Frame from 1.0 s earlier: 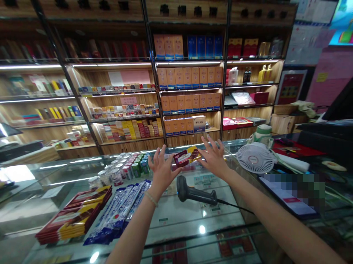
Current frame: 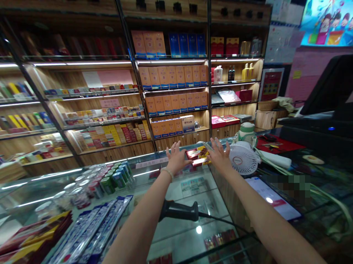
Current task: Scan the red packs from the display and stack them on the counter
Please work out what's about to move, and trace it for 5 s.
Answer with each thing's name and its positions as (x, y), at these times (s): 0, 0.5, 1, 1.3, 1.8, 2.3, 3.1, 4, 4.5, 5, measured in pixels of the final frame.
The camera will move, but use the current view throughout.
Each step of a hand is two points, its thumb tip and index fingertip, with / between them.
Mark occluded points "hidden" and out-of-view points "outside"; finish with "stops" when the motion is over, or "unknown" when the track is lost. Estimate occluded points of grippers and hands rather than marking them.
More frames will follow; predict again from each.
red and yellow pack: (197, 153) (199, 155) (199, 154) (199, 155) (199, 155) (200, 162) stops
left hand: (192, 162)/(187, 154) (197, 164)/(191, 155) (199, 165)/(191, 159) (199, 165)/(192, 161) (198, 166)/(192, 155) (195, 169)/(188, 152) (162, 164)/(159, 146) (111, 202)/(108, 181) (49, 235)/(48, 210) outside
right hand: (209, 154)/(208, 153) (211, 157)/(210, 155) (212, 158)/(208, 156) (212, 159)/(208, 157) (211, 160)/(207, 154) (202, 162)/(200, 150) (184, 164)/(180, 152) (148, 193)/(146, 175) (103, 221)/(108, 198) (55, 250)/(68, 220)

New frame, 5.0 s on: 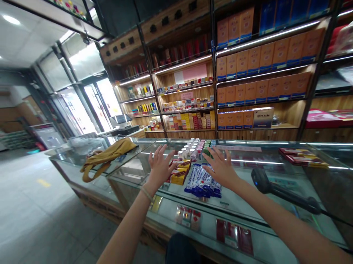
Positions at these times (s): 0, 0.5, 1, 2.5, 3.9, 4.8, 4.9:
red and yellow pack: (181, 164) (181, 164) (181, 164) (217, 161) (255, 145) (255, 150) (254, 150)
left hand: (176, 162)/(174, 152) (167, 168)/(166, 160) (168, 176)/(167, 165) (210, 170)/(202, 153) (249, 150)/(242, 137) (256, 158)/(256, 139) (256, 158)/(258, 141)
right hand: (203, 165)/(203, 155) (189, 171)/(191, 163) (182, 180)/(186, 169) (232, 170)/(231, 153) (274, 151)/(273, 138) (269, 157)/(269, 142) (268, 158)/(268, 143)

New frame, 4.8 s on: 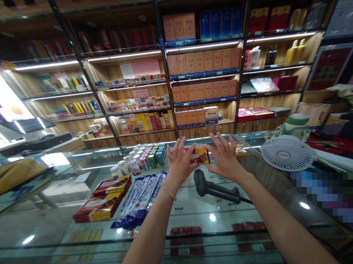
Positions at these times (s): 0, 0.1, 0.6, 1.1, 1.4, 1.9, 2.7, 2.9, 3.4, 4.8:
red and yellow pack: (197, 155) (197, 155) (194, 154) (207, 161) (202, 158) (202, 155) (193, 155) (191, 156) stops
black barcode scanner: (214, 188) (214, 188) (214, 188) (214, 188) (214, 188) (214, 188) (214, 188) (214, 188) (209, 186) (213, 178)
left hand: (197, 165)/(195, 145) (197, 165)/(196, 147) (198, 162)/(192, 147) (210, 170)/(205, 152) (205, 169)/(196, 152) (198, 165)/(192, 144) (187, 164)/(185, 148) stops
right hand: (207, 162)/(205, 148) (206, 163)/(204, 149) (213, 161)/(211, 142) (207, 169)/(204, 152) (210, 164)/(208, 149) (210, 162)/(210, 147) (206, 166)/(202, 150) (206, 177)/(204, 162) (205, 195)/(208, 183) (213, 186)/(214, 177)

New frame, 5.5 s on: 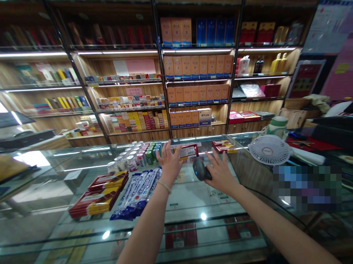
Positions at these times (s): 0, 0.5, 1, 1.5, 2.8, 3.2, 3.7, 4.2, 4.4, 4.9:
red and yellow pack: (186, 152) (187, 152) (188, 153) (188, 151) (199, 150) (195, 153) (196, 151) stops
black barcode scanner: (205, 172) (204, 175) (210, 178) stops
left hand: (182, 161)/(181, 146) (183, 162)/(181, 146) (182, 161)/(181, 146) (184, 160)/(181, 145) (190, 154)/(186, 150) (195, 156)/(192, 158) (188, 152)/(187, 156) (183, 151)/(182, 151) (186, 153)/(180, 142) (185, 159)/(182, 144)
right hand: (204, 178)/(206, 171) (201, 185)/(205, 173) (201, 149)/(198, 146) (199, 156)/(198, 148) (198, 157)/(200, 143) (195, 160)/(195, 147) (198, 158)/(199, 144) (201, 156)/(204, 143) stops

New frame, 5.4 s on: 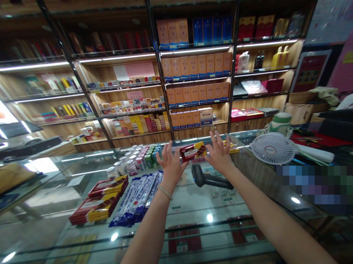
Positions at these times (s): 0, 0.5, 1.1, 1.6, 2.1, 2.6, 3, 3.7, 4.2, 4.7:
red and yellow pack: (193, 152) (194, 143) (219, 134) (227, 137) (227, 141) (226, 141) (225, 141) (226, 146) stops
left hand: (186, 162)/(180, 149) (187, 153)/(181, 142) (213, 143)/(209, 131) (222, 144)/(216, 137) (225, 147)/(217, 141) (225, 149)/(218, 143) (225, 149)/(217, 143) (225, 150)/(215, 139) (224, 149)/(214, 136) (218, 144)/(210, 132)
right hand: (205, 153)/(205, 147) (206, 146)/(205, 139) (231, 137)/(229, 130) (238, 139)/(237, 136) (239, 143)/(236, 137) (237, 148)/(235, 140) (236, 148)/(233, 139) (236, 148)/(233, 139) (233, 149)/(228, 138) (229, 152)/(223, 142)

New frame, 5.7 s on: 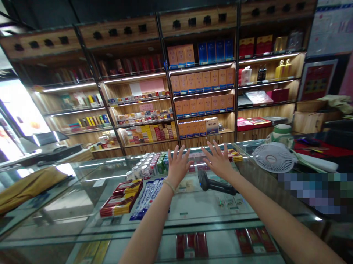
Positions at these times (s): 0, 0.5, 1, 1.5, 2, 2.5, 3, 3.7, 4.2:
red and yellow pack: (127, 188) (127, 188) (127, 188) (127, 188) (127, 188) (127, 188) (132, 185) (143, 175) (166, 163)
left hand: (192, 162)/(190, 150) (175, 171)/(175, 161) (145, 184)/(145, 173) (114, 195)/(117, 181) (115, 204)/(119, 184) (118, 204)/(122, 190) (117, 201)/(118, 182) (132, 185)/(128, 173) (156, 174)/(151, 159)
right hand: (203, 159)/(201, 148) (192, 168)/(191, 159) (162, 183)/(162, 174) (147, 187)/(149, 176) (136, 195)/(142, 181) (133, 197)/(142, 185) (138, 193)/(140, 177) (152, 180)/(150, 166) (175, 168)/(174, 155)

